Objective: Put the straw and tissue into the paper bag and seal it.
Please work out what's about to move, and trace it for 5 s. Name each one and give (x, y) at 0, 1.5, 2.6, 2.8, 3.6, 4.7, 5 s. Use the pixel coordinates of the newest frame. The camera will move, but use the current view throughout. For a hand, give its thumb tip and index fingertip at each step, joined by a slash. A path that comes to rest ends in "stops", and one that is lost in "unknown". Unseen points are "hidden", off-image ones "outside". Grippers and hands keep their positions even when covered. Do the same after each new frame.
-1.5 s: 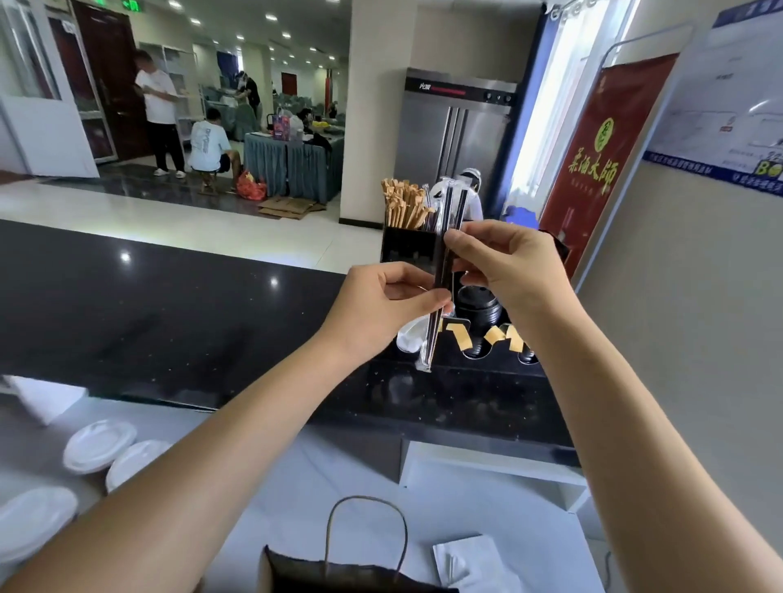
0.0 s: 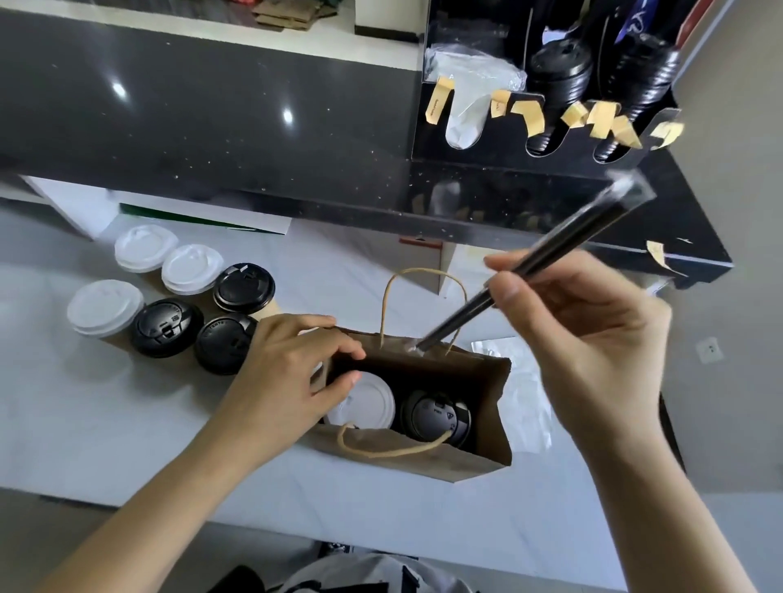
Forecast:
brown paper bag with handles: (410, 410) (406, 398) (404, 389) stops
white tissue: (526, 410) (526, 410) (526, 410) (522, 397) (516, 400) (508, 401) (503, 400)
left hand: (356, 376)/(359, 358) (366, 444)/(378, 321) (356, 445)/(370, 325) (357, 442)/(370, 325) (360, 438)/(370, 328) stops
right hand: (488, 294)/(491, 281) (404, 357)/(408, 366) (489, 407)/(502, 402) (472, 444)/(494, 425) (524, 427)/(513, 417) (532, 421)/(525, 409) (524, 443)/(512, 429)

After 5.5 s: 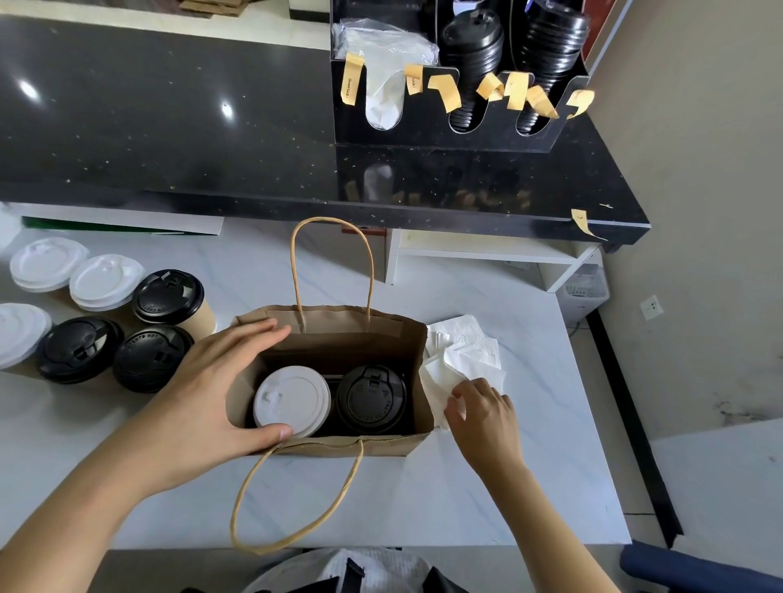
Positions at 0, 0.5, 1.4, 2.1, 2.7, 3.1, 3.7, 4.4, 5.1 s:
brown paper bag with handles: (335, 384) (333, 383) (333, 387) (329, 387) (328, 388) (315, 397) (325, 399) (326, 404) (329, 407)
white tissue: (453, 377) (448, 383) (423, 255) (297, 371) (295, 378) (296, 381) (296, 381) (296, 381) hidden
left hand: (288, 441)/(293, 331) (291, 441)/(294, 332) (288, 433)/(291, 330) (288, 434)/(275, 311) (283, 405)/(278, 322) (214, 367)/(232, 332) (239, 441)/(247, 375) (247, 414)/(241, 395) (289, 401)/(287, 367)
right hand: (458, 408)/(462, 409) (477, 395)/(460, 365) (461, 274)/(468, 265) (353, 395)/(322, 395) (296, 391)/(336, 424) (392, 341)/(385, 338) (422, 390)/(405, 385) (401, 417)/(400, 388) (412, 384)/(414, 360)

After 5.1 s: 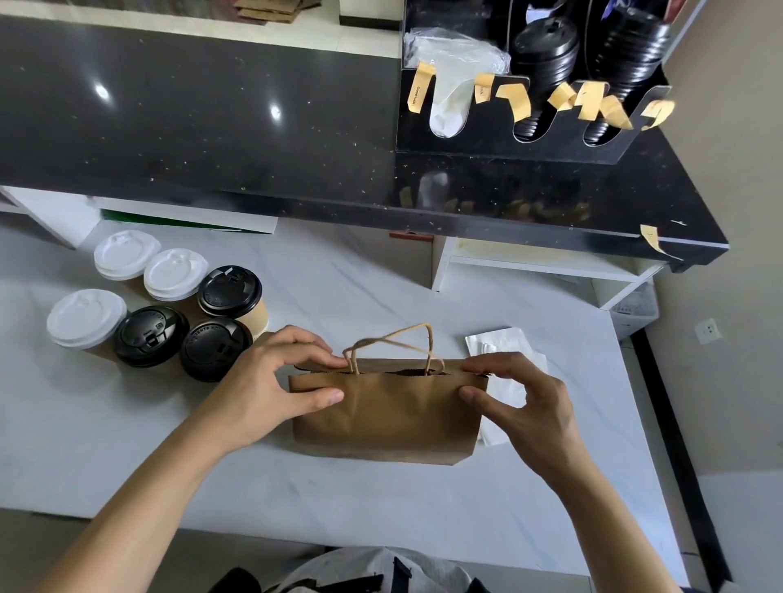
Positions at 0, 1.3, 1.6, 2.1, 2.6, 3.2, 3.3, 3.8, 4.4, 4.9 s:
brown paper bag with handles: (385, 411) (407, 402) (409, 404) (408, 407) stops
tan sealing sticker: (652, 240) (652, 240) (652, 240) (650, 238) (652, 230) (504, 330) (497, 343) (470, 368) (460, 377) (459, 374)
left hand: (348, 402)/(347, 368) (441, 373)/(443, 362) (443, 375)/(444, 363) (444, 379)/(444, 368) (445, 377)/(443, 363) (444, 375)/(442, 365) (443, 374)/(443, 365) (442, 376)/(443, 367) (438, 372)/(436, 377) (445, 376)/(423, 380)
right hand: (467, 395)/(470, 371) (489, 362)/(479, 359) (678, 258)/(617, 279) (641, 242)/(630, 247) (648, 219)/(654, 229) (506, 329)/(495, 325) (497, 339)/(488, 335) (472, 356)/(497, 352) (465, 369)/(490, 370) (464, 366)/(489, 371)

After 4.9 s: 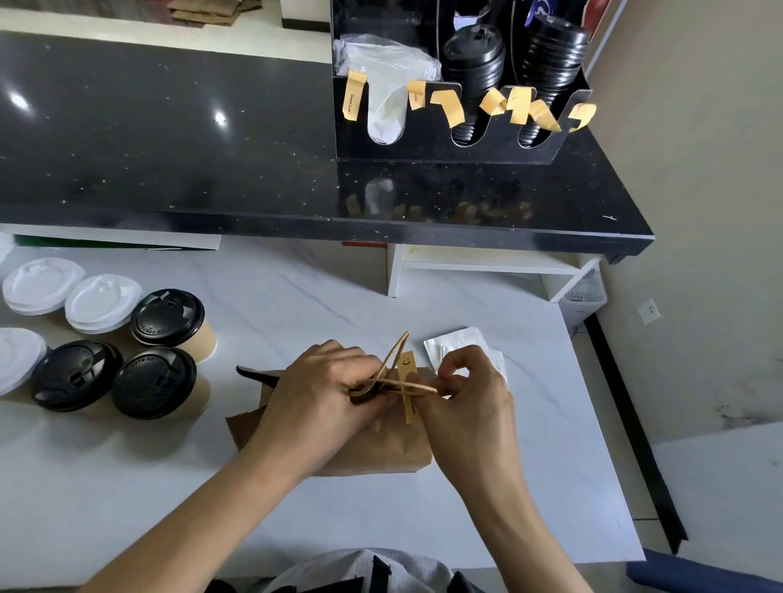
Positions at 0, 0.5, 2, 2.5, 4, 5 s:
brown paper bag with handles: (357, 432) (356, 431) (355, 437) (355, 436) (352, 408) (353, 373)
tan sealing sticker: (410, 388) (410, 388) (409, 405) (408, 410) (411, 357) (411, 357)
left hand: (395, 391)/(375, 396) (394, 392)/(385, 391) (393, 389)/(401, 388) (382, 396)/(383, 378) (289, 378)/(292, 359) (297, 345)/(301, 328)
right hand: (415, 377)/(440, 381) (418, 387)/(440, 386) (410, 408)/(426, 366) (410, 394)/(396, 376) (448, 275)/(434, 280) (359, 107)/(375, 82)

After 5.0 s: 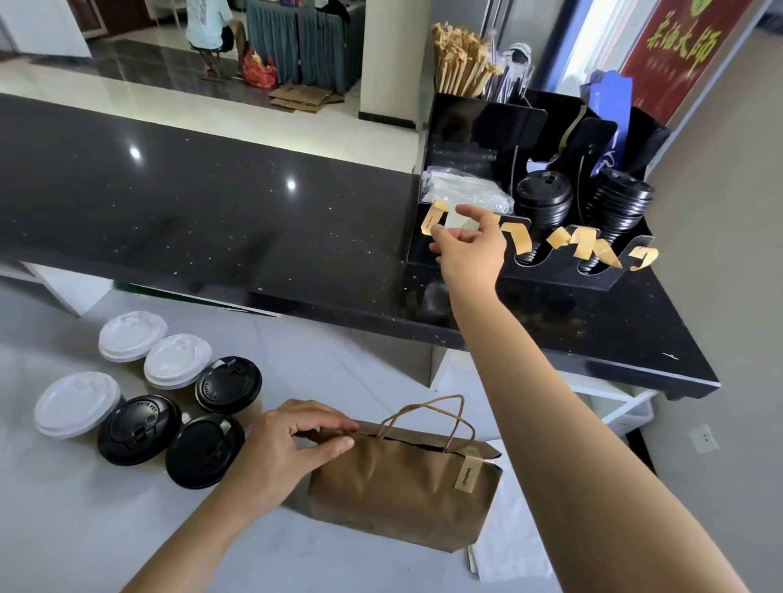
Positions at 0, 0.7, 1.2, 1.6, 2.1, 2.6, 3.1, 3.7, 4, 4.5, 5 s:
tan sealing sticker: (433, 219) (427, 222) (378, 306) (352, 411) (343, 429) (343, 431) (345, 428) (345, 438) (345, 443) stops
left hand: (352, 445)/(358, 428) (349, 447)/(355, 429) (341, 444)/(352, 431) (337, 442)/(338, 416) (332, 444)/(324, 445) (342, 448)/(325, 444) (335, 453)/(323, 445) (337, 453)/(341, 419) (335, 453)/(344, 420) (341, 450)/(355, 432) (344, 433)/(359, 430)
right hand: (439, 230)/(456, 212) (433, 217)/(433, 228) (395, 287)/(395, 292) (369, 378)/(363, 381) (351, 402)/(351, 403) (353, 402)/(353, 403) (348, 402)/(355, 405) (348, 416)/(356, 419) (349, 418)/(360, 412) (384, 389)/(389, 397) (473, 403)/(460, 411)

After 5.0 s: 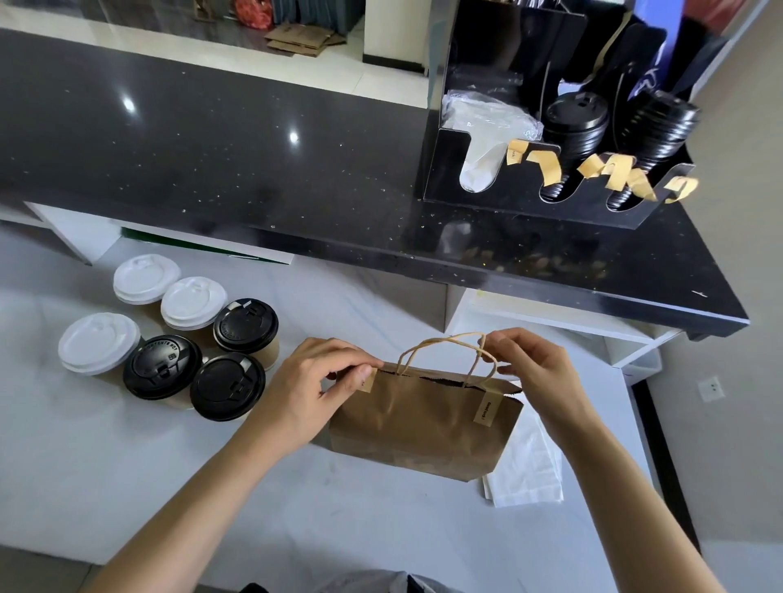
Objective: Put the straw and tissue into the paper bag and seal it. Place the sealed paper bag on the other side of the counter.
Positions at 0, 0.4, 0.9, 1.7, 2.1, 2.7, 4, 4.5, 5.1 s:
brown paper bag with handles: (420, 422) (417, 425) (424, 426) (436, 417) (400, 413) (68, 522) outside outside hidden
tan sealing sticker: (488, 408) (488, 408) (487, 409) (499, 358) (460, 329) (99, 380) hidden hidden hidden
tan sealing sticker: (367, 379) (368, 373) (364, 374) (372, 347) (313, 339) outside hidden hidden hidden
left hand: (365, 366)/(379, 364) (371, 379)/(373, 343) (375, 445)/(352, 371) (384, 460)/(357, 392) (349, 484)/(274, 401) outside unknown
right hand: (494, 339)/(480, 347) (522, 383)/(503, 360) (488, 455)/(504, 398) (475, 448)/(525, 388) (451, 432)/(503, 362) (159, 530)/(224, 387) outside outside unknown

